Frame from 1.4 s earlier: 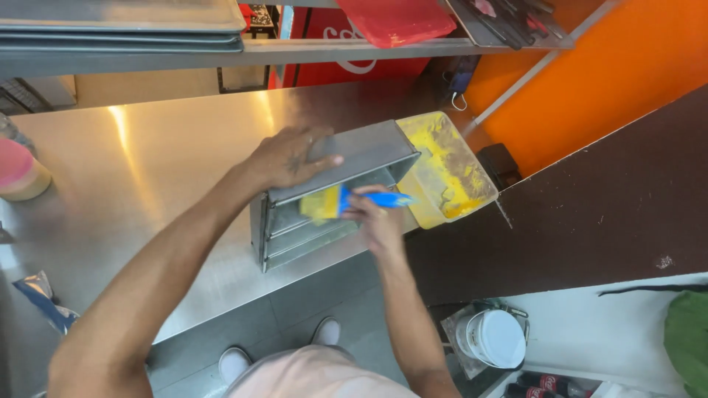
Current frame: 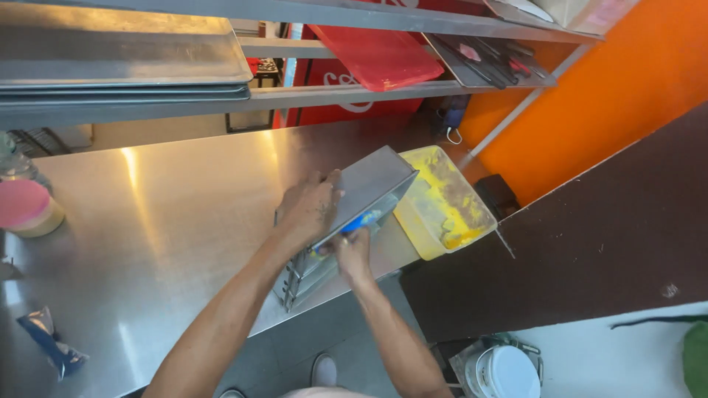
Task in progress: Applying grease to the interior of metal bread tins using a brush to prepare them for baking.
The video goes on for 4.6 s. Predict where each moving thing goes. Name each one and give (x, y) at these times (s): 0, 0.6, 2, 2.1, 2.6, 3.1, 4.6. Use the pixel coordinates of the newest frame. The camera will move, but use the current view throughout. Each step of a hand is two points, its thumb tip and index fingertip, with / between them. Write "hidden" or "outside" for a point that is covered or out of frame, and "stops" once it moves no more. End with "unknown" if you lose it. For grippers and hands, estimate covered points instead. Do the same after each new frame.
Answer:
metal multi-loaf bread tin: (345, 221) (332, 227) (354, 214) (353, 217) (335, 220) (325, 259) (329, 249)
blue-handled pastry brush: (354, 226) (363, 242) (336, 256) (341, 264) (354, 283) (427, 274) (383, 270)
left hand: (338, 193)/(336, 175) (326, 199)/(328, 180) (337, 190)/(333, 181) (330, 187)/(324, 173) (306, 291)/(264, 240) (337, 269)/(326, 210) (338, 256)/(328, 203)
right hand: (336, 236)/(335, 234) (364, 235)/(363, 228) (341, 245)/(338, 242) (345, 274)/(327, 261) (346, 282)/(341, 277) (417, 275)/(422, 270) (377, 274)/(375, 265)

